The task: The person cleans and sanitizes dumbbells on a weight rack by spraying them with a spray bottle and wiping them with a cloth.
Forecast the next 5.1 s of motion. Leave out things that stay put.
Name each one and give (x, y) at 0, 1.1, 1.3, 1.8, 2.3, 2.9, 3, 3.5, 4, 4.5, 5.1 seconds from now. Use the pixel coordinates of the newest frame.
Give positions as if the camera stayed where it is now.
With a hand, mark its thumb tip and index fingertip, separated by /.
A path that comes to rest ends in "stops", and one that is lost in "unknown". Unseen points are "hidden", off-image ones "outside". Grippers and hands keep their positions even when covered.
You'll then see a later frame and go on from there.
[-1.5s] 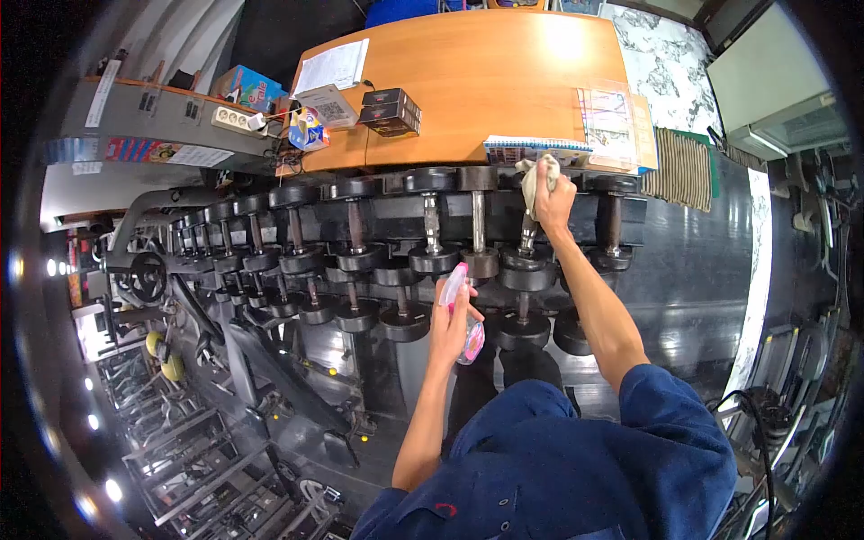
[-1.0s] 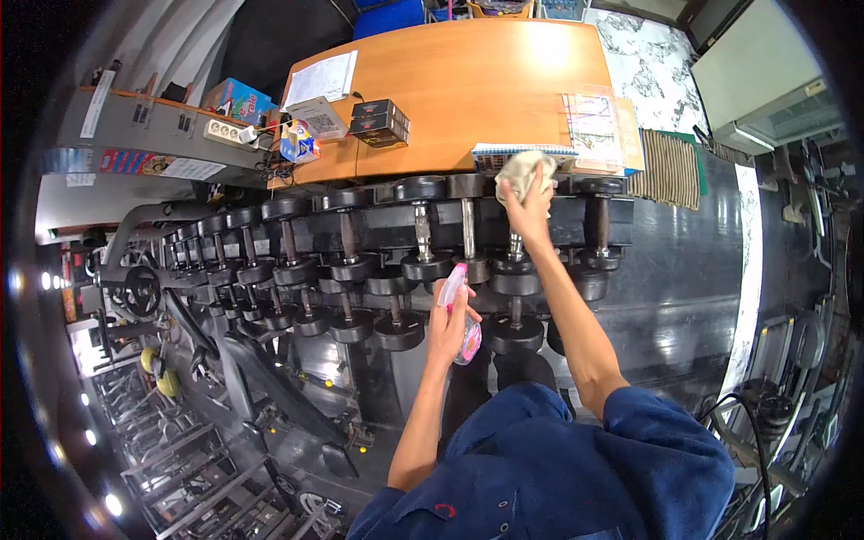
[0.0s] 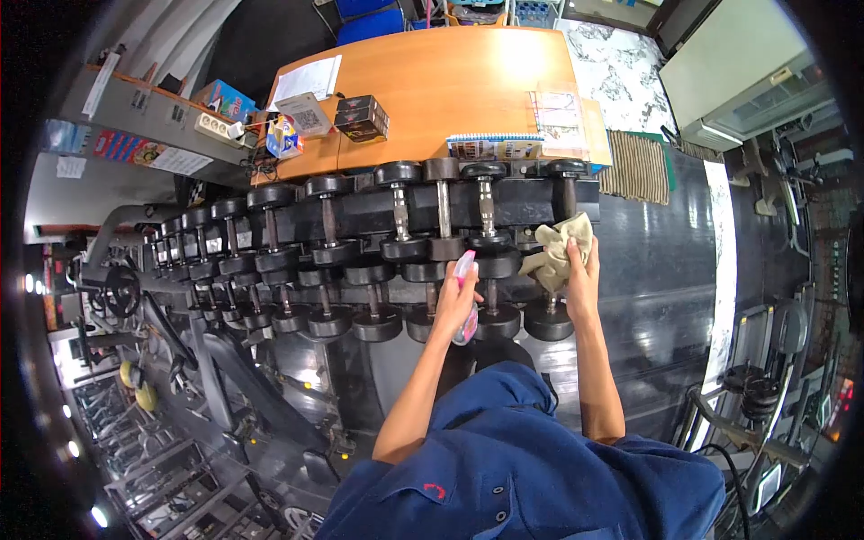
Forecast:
clear spray bottle with pink nozzle: (464, 297) (461, 298) (442, 319) (422, 341) (417, 348) (424, 352) (428, 353) (463, 341) (492, 332) (451, 424) (444, 458)
beige cleaning cloth: (558, 252) (534, 252) (496, 231) (491, 232) (495, 251) (503, 260) (520, 272) (588, 223) (564, 253) (514, 384) (486, 464)
left hand: (474, 265)/(471, 266) (471, 271)/(471, 270) (447, 291)/(450, 289) (421, 314)/(427, 311) (418, 321)/(423, 316) (425, 326)/(429, 315) (429, 327)/(433, 316) (472, 316)/(475, 310) (506, 312)/(505, 305) (456, 407)/(458, 398) (442, 446)/(446, 430)
right hand: (574, 240)/(573, 229) (535, 242)/(539, 233) (474, 248)/(513, 216) (474, 244)/(508, 228) (524, 240)/(501, 234) (501, 241)/(504, 246) (514, 254)/(515, 254) (574, 225)/(589, 226) (562, 283)/(561, 250) (515, 381)/(526, 372) (492, 472)/(498, 460)

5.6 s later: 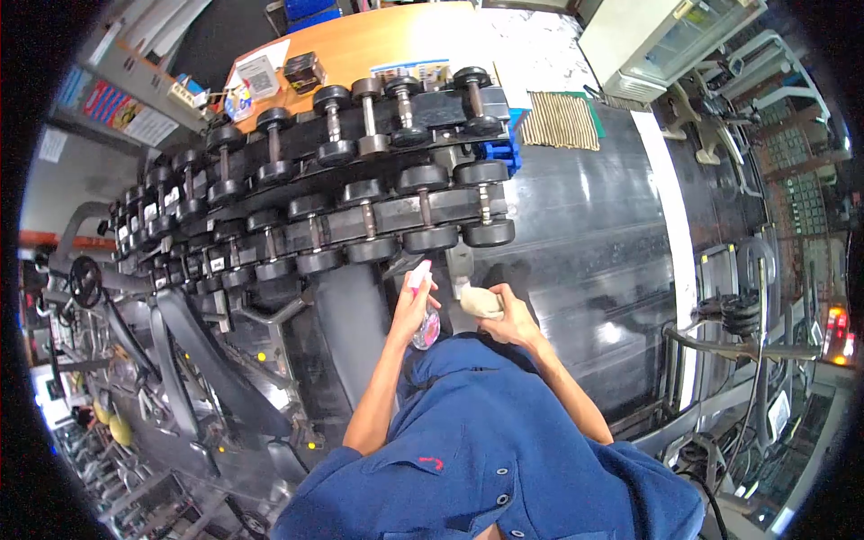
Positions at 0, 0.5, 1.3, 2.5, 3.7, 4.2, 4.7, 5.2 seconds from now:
clear spray bottle with pink nozzle: (424, 305) (496, 183) (480, 88) (472, 122) (479, 130) (487, 139) stops
beige cleaning cloth: (481, 302) (561, 189) (561, 124) (471, 64) (457, 77) (455, 75) (489, 66) (476, 67)
left hand: (426, 277)/(430, 267) (494, 155)/(488, 153) (483, 59)/(475, 70) (458, 100)/(455, 107) (464, 109)/(461, 113) (474, 117)/(470, 122) stops
right hand: (480, 320)/(492, 294) (564, 187)/(563, 184) (563, 120)/(562, 118) (471, 52)/(472, 64) (454, 89)/(455, 82) (451, 76)/(458, 78) (482, 49)/(489, 52) (472, 67)/(476, 62)

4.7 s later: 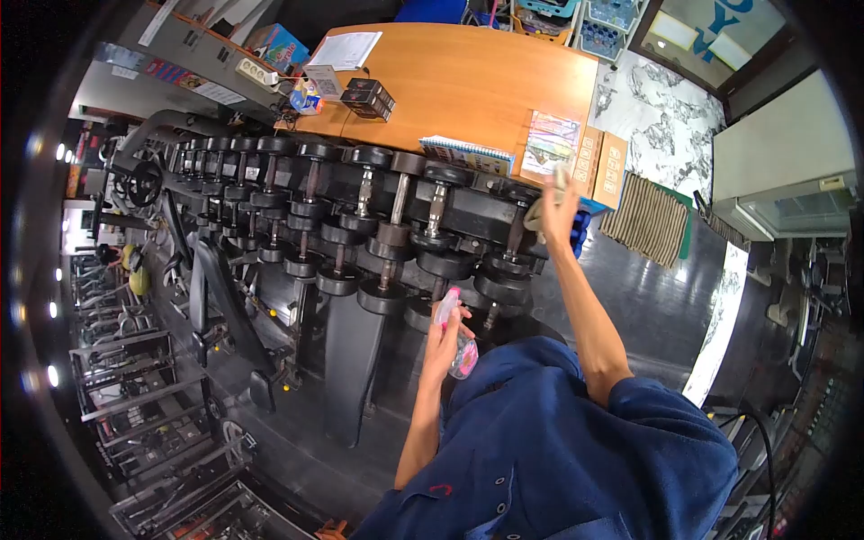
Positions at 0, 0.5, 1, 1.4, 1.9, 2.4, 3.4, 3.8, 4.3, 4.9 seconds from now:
clear spray bottle with pink nozzle: (458, 333) (462, 329) (432, 327) (408, 343) (431, 351) (425, 343) (381, 332) (392, 331) (448, 327) (479, 321)
beige cleaning cloth: (548, 201) (528, 200) (490, 251) (515, 258) (506, 257) (522, 272) (532, 350) (501, 384) (523, 375) (541, 391)
left hand: (453, 307)/(460, 297) (459, 301)/(466, 292) (438, 302)/(446, 297) (409, 319)/(417, 312) (429, 328)/(440, 317) (431, 318)/(441, 313) (396, 319)/(400, 317) (410, 319)/(421, 307) (471, 317)/(458, 314) (497, 305)/(487, 303)
right hand: (546, 179)/(563, 175) (522, 200)/(535, 189) (484, 287)/(483, 251) (491, 274)/(481, 264) (491, 248)/(503, 258) (525, 259)/(549, 259) (543, 346)/(546, 340) (513, 383)/(531, 373) (534, 369)/(540, 358) (550, 383)/(554, 377)

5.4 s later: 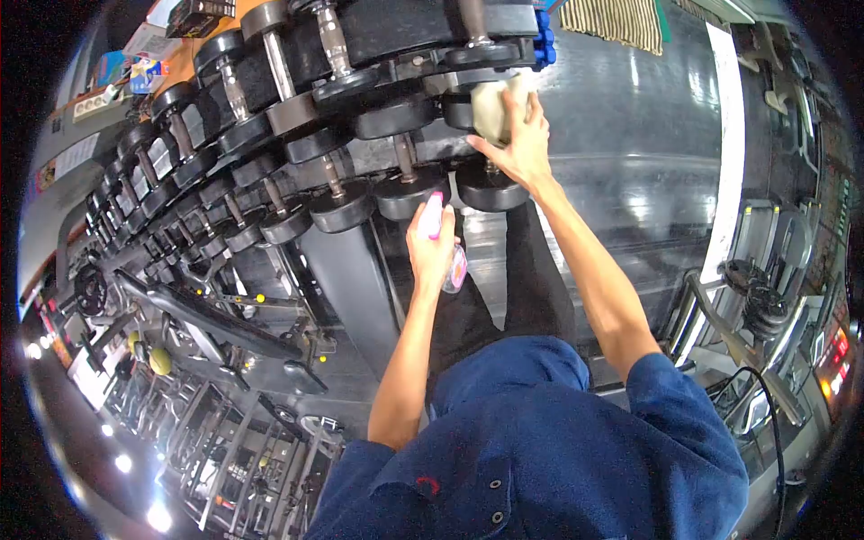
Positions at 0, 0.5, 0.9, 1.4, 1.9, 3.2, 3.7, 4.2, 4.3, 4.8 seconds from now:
clear spray bottle with pink nozzle: (443, 243) (398, 257) (427, 238) (433, 240) (408, 255) (421, 272) (381, 323) (442, 381) (451, 392) (463, 409)
beige cleaning cloth: (499, 107) (508, 111) (527, 116) (492, 93) (455, 107) (532, 196) (743, 311) (653, 368) (656, 374) (650, 405)
left hand: (449, 206)/(447, 211) (406, 230)/(403, 230) (432, 211)/(430, 211) (439, 213)/(437, 210) (411, 228)/(409, 227) (435, 245)/(431, 237) (398, 301)/(395, 276) (445, 363)/(442, 350) (451, 376)/(449, 363) (465, 397)/(458, 380)
right hand: (478, 136)/(511, 89) (507, 81)/(516, 81) (521, 73)/(513, 83) (467, 118)/(468, 87) (444, 107)/(448, 100) (560, 190)/(555, 175) (758, 384)/(774, 307) (645, 391)/(662, 338) (641, 398)/(662, 350) (674, 414)/(669, 382)

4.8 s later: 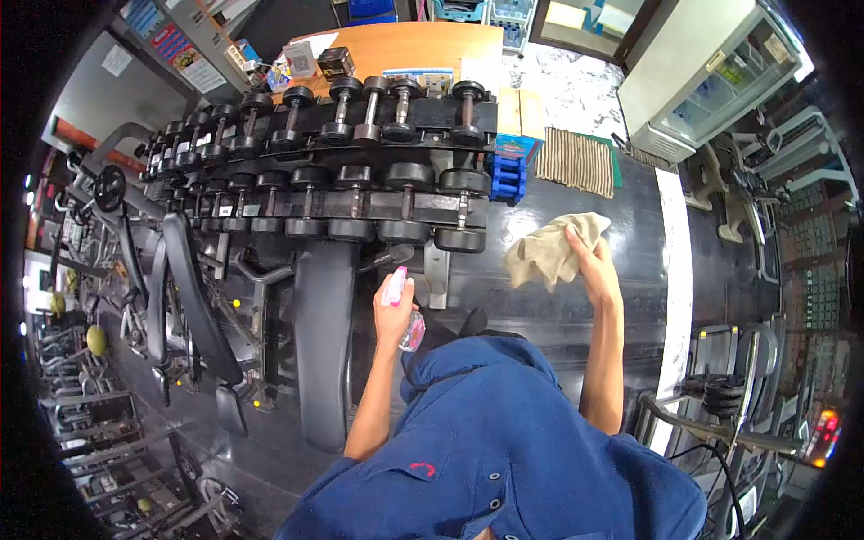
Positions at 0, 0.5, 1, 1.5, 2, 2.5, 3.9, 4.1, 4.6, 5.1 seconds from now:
clear spray bottle with pink nozzle: (404, 309) (413, 307) (405, 303) (404, 295) (414, 288) (426, 287) (446, 254) (433, 264) (397, 267) (388, 261)
beige cleaning cloth: (553, 248) (617, 250) (583, 225) (629, 223) (586, 225) (601, 246) (526, 245) (505, 244) (472, 235) (483, 241)
left hand: (411, 280)/(409, 272) (422, 279)/(421, 276) (413, 274)/(410, 269) (413, 267)/(410, 262) (422, 260)/(421, 259) (436, 261)/(434, 267) (458, 245)/(450, 250) (444, 253)/(437, 260) (408, 259)/(402, 266) (399, 255)/(393, 261)
right hand: (568, 230)/(560, 228) (664, 241)/(638, 217) (585, 228)/(586, 204) (663, 221)/(662, 190) (617, 215)/(594, 202) (624, 236)/(602, 222) (536, 239)/(532, 235) (488, 242)/(488, 239) (464, 227)/(471, 227) (484, 227)/(484, 229)

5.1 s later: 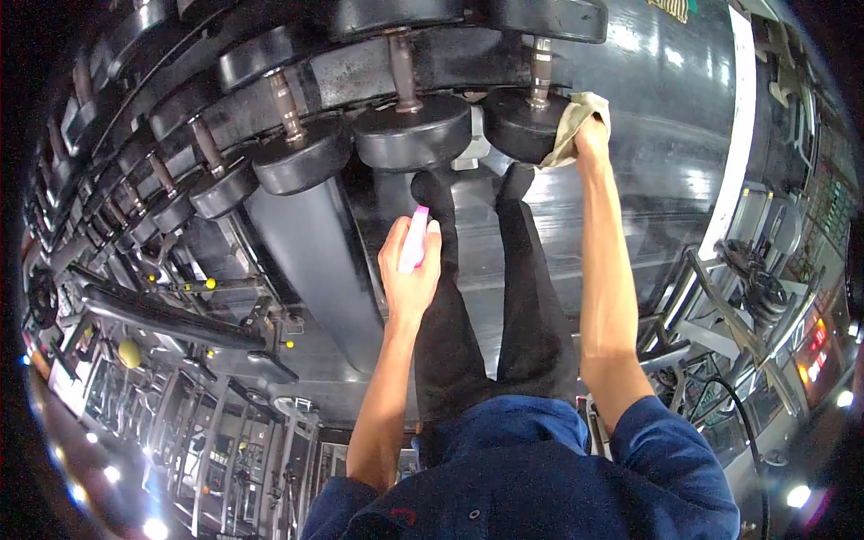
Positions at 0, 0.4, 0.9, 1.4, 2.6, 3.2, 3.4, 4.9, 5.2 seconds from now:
clear spray bottle with pink nozzle: (414, 251) (448, 255) (484, 265) (446, 292) (488, 305) (505, 288) (484, 285) (459, 227) (517, 194)
beige cleaning cloth: (576, 126) (572, 107) (525, 133) (506, 136) (541, 123) (601, 185) (594, 141) outside outside
left hand: (434, 227)/(423, 242) (466, 233)/(455, 248) (506, 242)/(495, 252) (465, 268)/(457, 284) (508, 281)/(498, 294) (525, 267)/(515, 277) (504, 259)/(495, 274) (489, 179)/(478, 201) (542, 154)/(532, 179)
right hand: (579, 98)/(573, 97) (551, 92)/(553, 101) (530, 182)/(509, 145) (508, 142)/(499, 110) (514, 156)/(494, 139) (648, 180)/(606, 158) (603, 133)/(553, 106) (517, 6)/outside outside

